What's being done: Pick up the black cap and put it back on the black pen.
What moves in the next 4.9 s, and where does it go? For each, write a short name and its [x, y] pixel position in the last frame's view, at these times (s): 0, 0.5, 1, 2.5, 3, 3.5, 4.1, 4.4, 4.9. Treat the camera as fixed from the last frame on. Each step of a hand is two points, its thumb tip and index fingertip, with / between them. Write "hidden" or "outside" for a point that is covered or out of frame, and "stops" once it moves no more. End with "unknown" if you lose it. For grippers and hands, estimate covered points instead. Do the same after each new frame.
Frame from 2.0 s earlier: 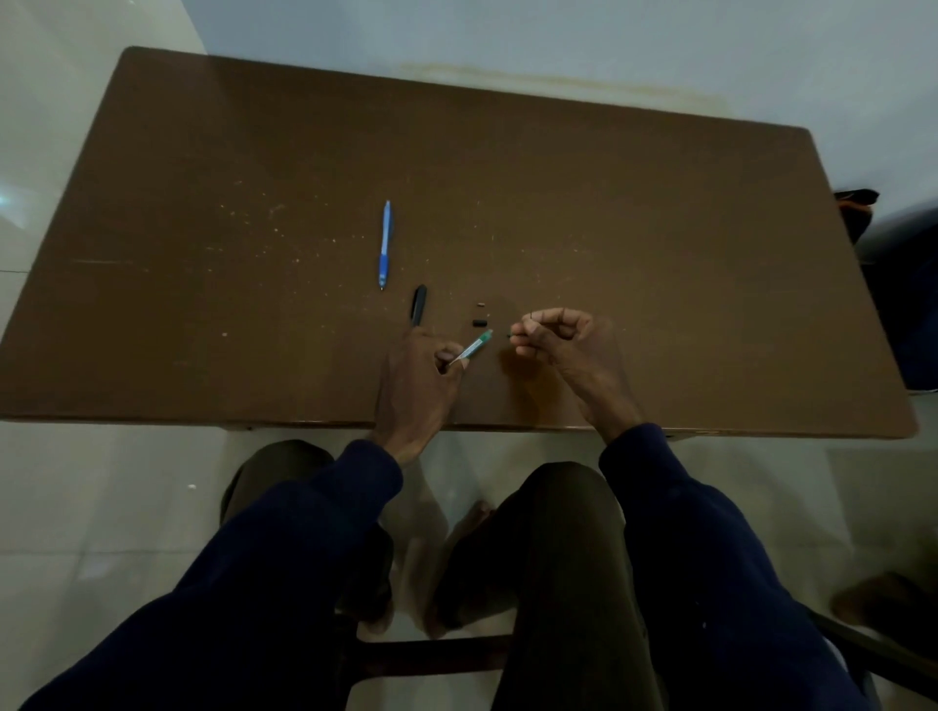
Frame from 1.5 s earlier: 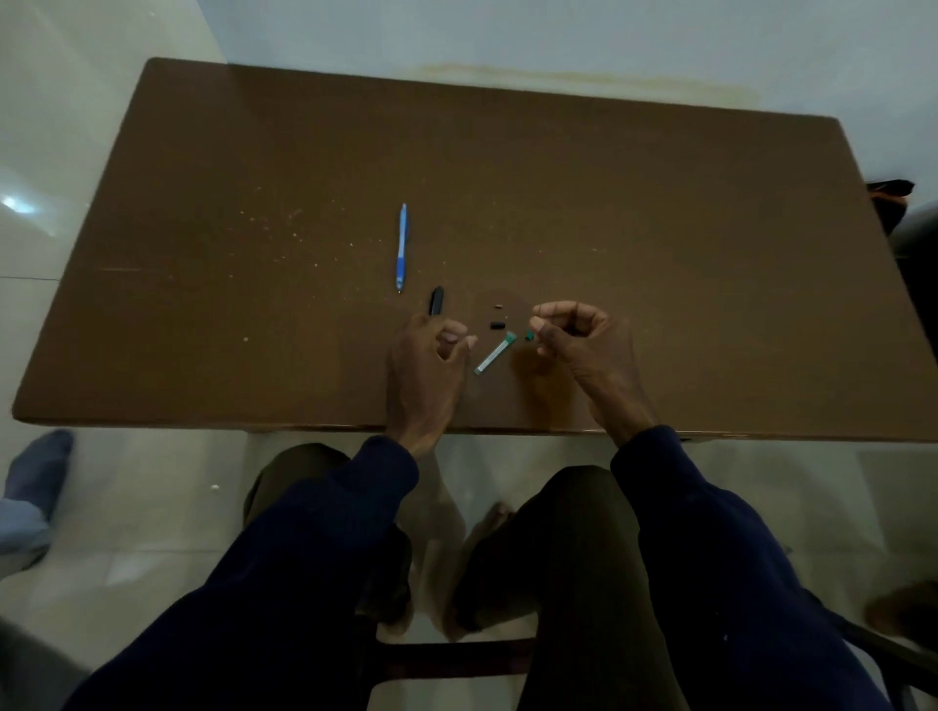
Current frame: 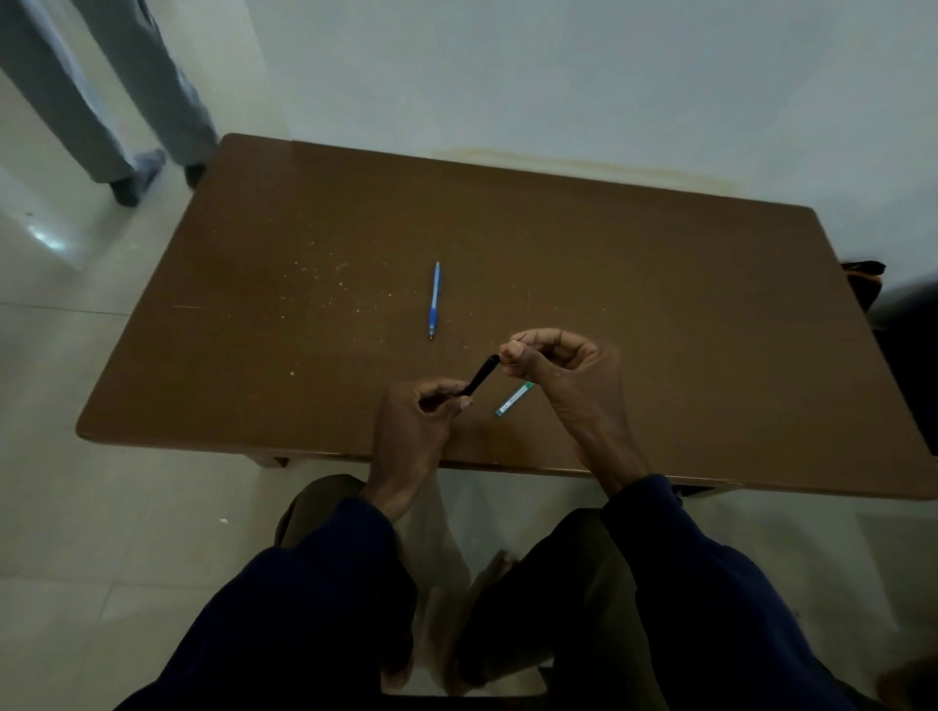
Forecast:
left hand: [466, 398]/[466, 378] [467, 401]/[465, 382] [470, 400]/[469, 381] [469, 395]/[467, 378] [463, 395]/[458, 377] [455, 389]/[451, 376] [466, 383]/[456, 377] [469, 381]/[466, 384] [465, 375]/[462, 375]
right hand: [515, 349]/[515, 346] [511, 354]/[513, 351] [509, 355]/[510, 351] [510, 355]/[508, 349] [501, 356]/[499, 345] [523, 360]/[520, 348] [531, 362]/[528, 357] [556, 367]/[552, 361] [564, 372]/[561, 366]

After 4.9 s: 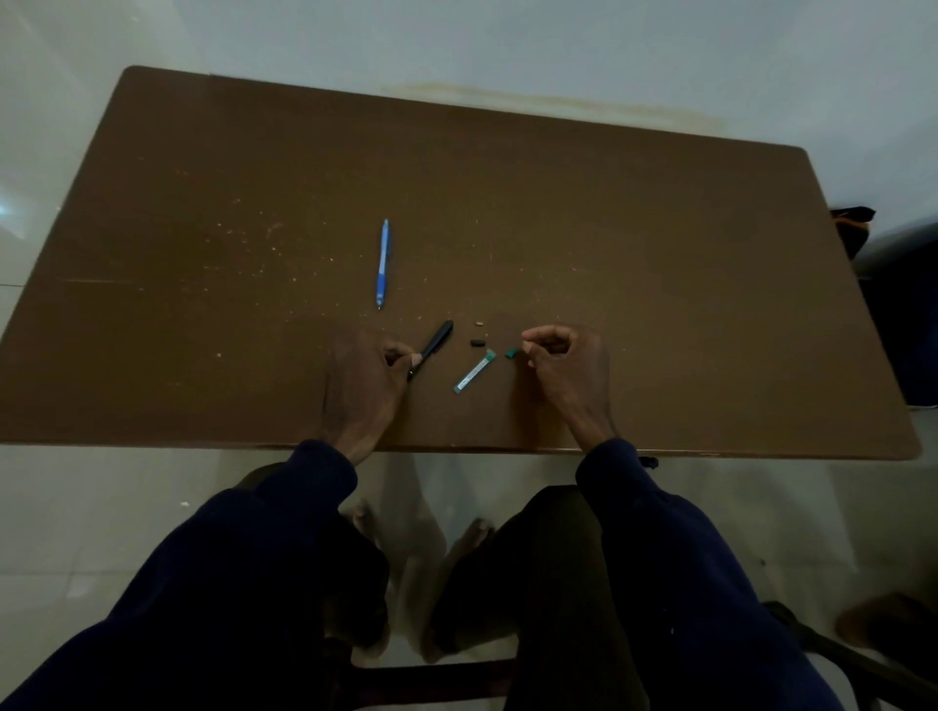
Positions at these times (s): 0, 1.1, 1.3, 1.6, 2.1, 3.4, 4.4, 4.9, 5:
black pen: [425, 353] [437, 339] [437, 339] [437, 339] [437, 339] [437, 339] [427, 352] stops
small clear tube with green end: [473, 372] [476, 366] [478, 375] [480, 377] [476, 371] [483, 362] [514, 359] hidden hidden
left hand: [416, 349]/[414, 349] [469, 374]/[461, 368] [466, 377]/[462, 372] [466, 385]/[466, 377] [460, 374]/[464, 365] [489, 371]/[491, 358] [432, 359]/[416, 349] [427, 355]/[421, 352] [426, 355]/[421, 352]
right hand: [528, 341]/[524, 335] [509, 353]/[508, 350] [508, 358]/[509, 353] [510, 361]/[514, 355] [502, 360]/[504, 351] [490, 354]/[503, 337] [521, 332]/[520, 328] [478, 337]/[479, 333] [478, 339]/[478, 335]

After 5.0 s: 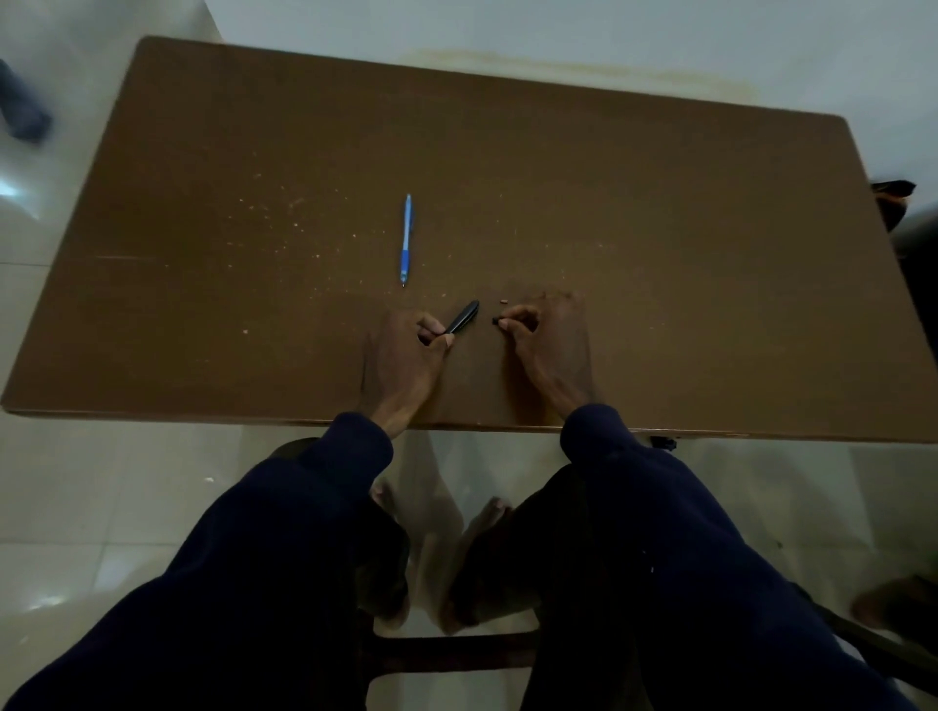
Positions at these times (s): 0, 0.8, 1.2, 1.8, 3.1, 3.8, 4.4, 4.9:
black pen: [453, 328] [443, 327] [444, 328] [459, 326] [469, 328] [432, 334] [430, 333] [440, 336]
small black cap: [497, 321] hidden hidden hidden hidden [497, 297] stops
tiny metallic pen insert: [504, 301] [497, 300] [499, 298] [497, 299] [513, 293] [460, 293] [457, 294] [470, 298]
left hand: [452, 333]/[447, 330] [442, 332]/[437, 328] [442, 331]/[437, 329] [456, 333]/[454, 327] [456, 340]/[451, 321] [425, 349]/[418, 336] [427, 345]/[419, 339] [437, 349]/[428, 338]
right hand: [504, 317]/[504, 313] [497, 300]/[496, 302] [503, 299]/[506, 298] [506, 299]/[502, 292] [526, 292]/[515, 286] [529, 284]/[525, 277] [507, 292]/[500, 296] [510, 297]/[502, 292]

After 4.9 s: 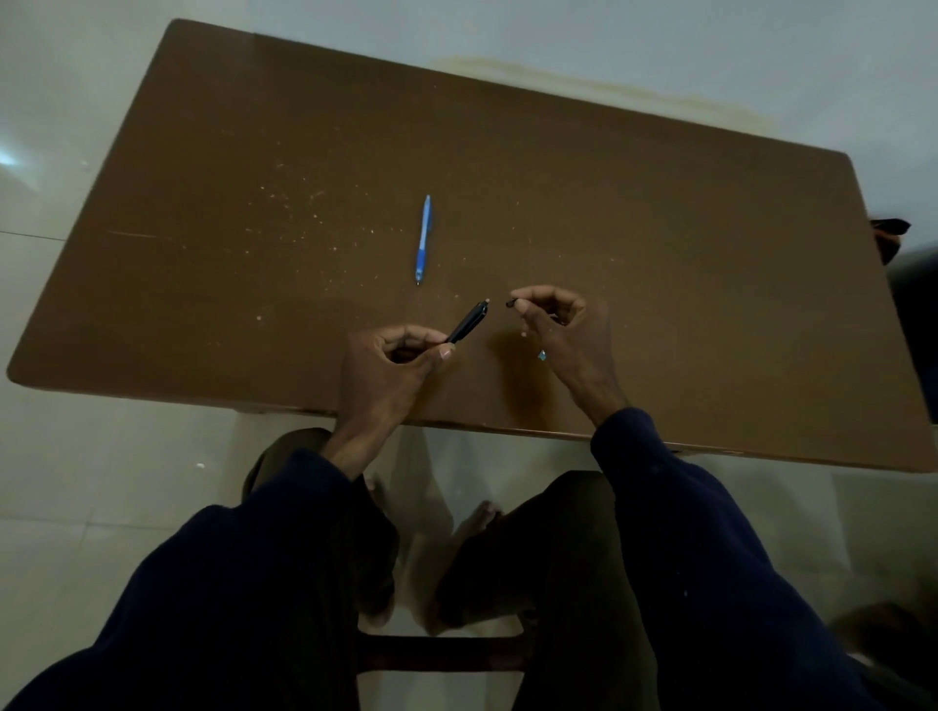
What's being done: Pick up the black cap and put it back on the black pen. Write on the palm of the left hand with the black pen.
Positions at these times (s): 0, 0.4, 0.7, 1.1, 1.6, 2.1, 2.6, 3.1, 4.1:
black pen: [456, 336] [471, 336] [471, 339] [471, 337] [475, 336] [472, 339] [501, 348] [587, 370] [607, 377]
small black cap: [511, 302] [517, 305] [521, 304] [519, 304] [520, 305] [517, 305] [555, 294] [671, 311] [717, 306]
tiny metallic pen insert: [487, 301] [509, 307] [510, 309] [511, 308] hidden hidden hidden hidden hidden
left hand: [451, 348]/[444, 337] [460, 352]/[454, 334] [460, 352]/[454, 334] [460, 352]/[453, 334] [464, 348]/[459, 330] [457, 353]/[453, 336] [479, 358]/[486, 356] [455, 411]/[485, 429] [461, 405]/[512, 437]
right hand: [524, 303]/[517, 297] [529, 308]/[528, 296] [535, 307]/[533, 293] [531, 305]/[529, 293] [528, 309]/[526, 294] [521, 313]/[518, 296] [557, 305]/[516, 308] [668, 284]/[616, 375] [687, 273]/[663, 383]

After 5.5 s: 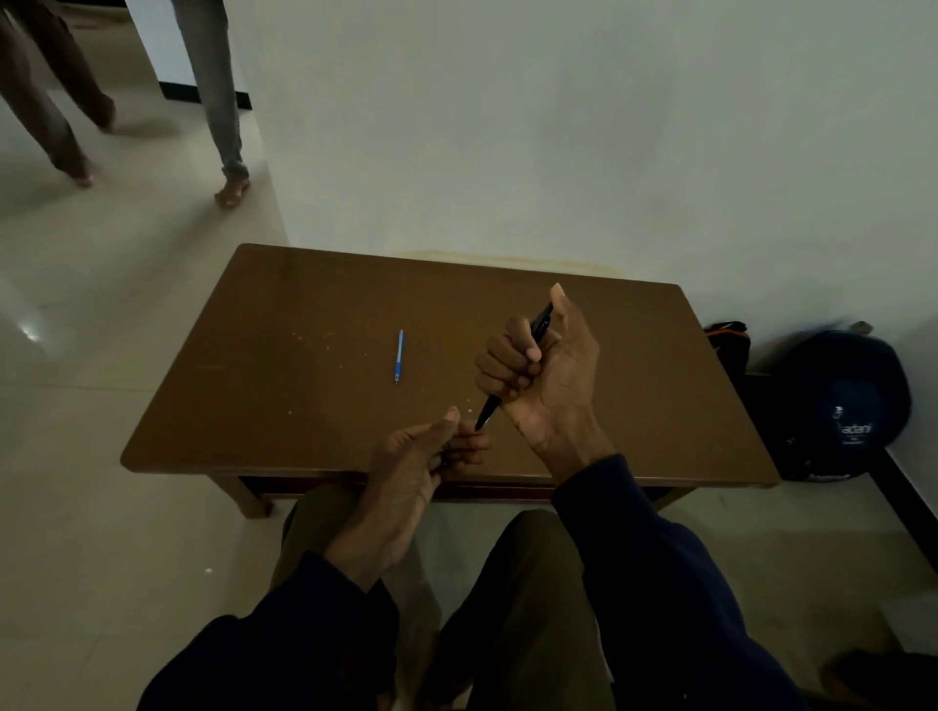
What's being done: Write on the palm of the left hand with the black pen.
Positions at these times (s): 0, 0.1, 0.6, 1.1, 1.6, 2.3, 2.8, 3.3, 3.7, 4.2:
black pen: [514, 367] [513, 366] [490, 364] [480, 352] [489, 348] [487, 350] [486, 346] [489, 348] [500, 355] [501, 362]
small black cap: [550, 308] [548, 306] [525, 306] [513, 293] [525, 292] [517, 290] [521, 287] [530, 291] [545, 305] [546, 314]
left hand: [458, 414]/[480, 431] [457, 416]/[478, 431] [433, 411]/[456, 427] [422, 399]/[447, 417] [427, 392]/[453, 416] [429, 391]/[455, 418] [421, 385]/[449, 412] [414, 391]/[447, 417] [411, 407]/[446, 421] [409, 407]/[446, 426]
right hand: [543, 292]/[536, 361] [539, 294]/[535, 360] [515, 293]/[514, 355] [502, 280]/[502, 342] [513, 277]/[511, 340] [508, 274]/[509, 343] [509, 269]/[510, 336] [525, 275]/[514, 343] [541, 289]/[523, 351] [536, 303]/[528, 354]

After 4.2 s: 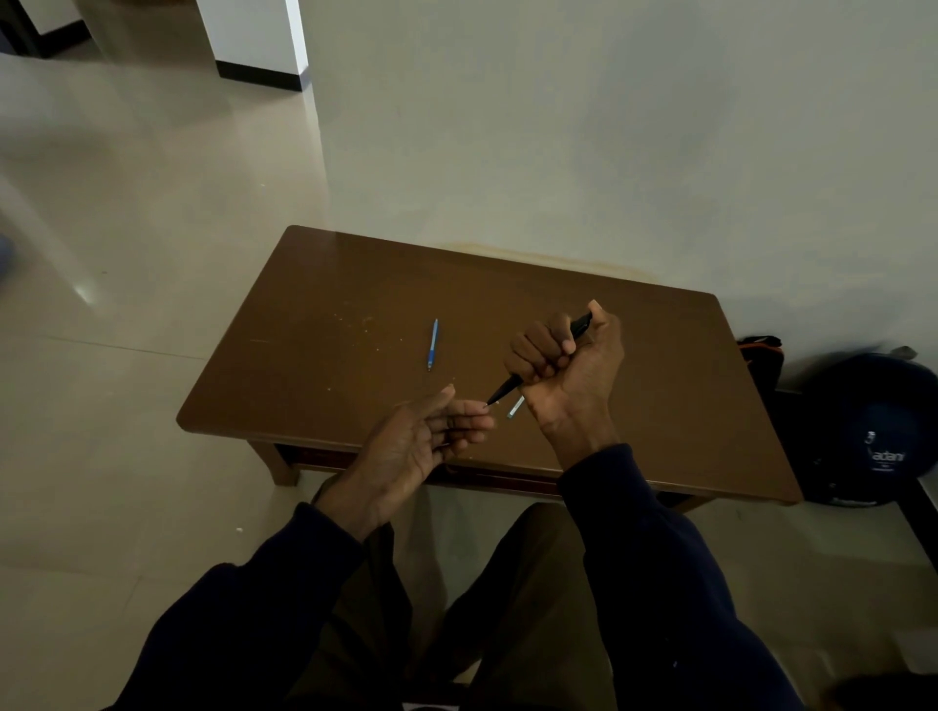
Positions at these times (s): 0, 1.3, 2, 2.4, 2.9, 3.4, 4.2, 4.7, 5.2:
black pen: [541, 358] [536, 364] [528, 366] [517, 369] [496, 359] [481, 364] [479, 371] [475, 366] [498, 340]
small black cap: [588, 317] [580, 322] [570, 324] [553, 322] [520, 310] [495, 323] [489, 340] [485, 335] [517, 307]
left hand: [451, 392]/[485, 413] [449, 396]/[482, 417] [448, 397]/[480, 421] [446, 402]/[475, 426] [441, 399]/[466, 416] [434, 393]/[452, 402] [430, 382]/[443, 382] [434, 386]/[446, 389] [441, 376]/[464, 392]
right hand: [579, 305]/[569, 353] [579, 309]/[558, 357] [572, 313]/[544, 357] [557, 314]/[529, 357] [513, 330]/[482, 328] [486, 346]/[476, 343] [481, 358]/[482, 357] [481, 352]/[483, 348] [515, 310]/[495, 315]

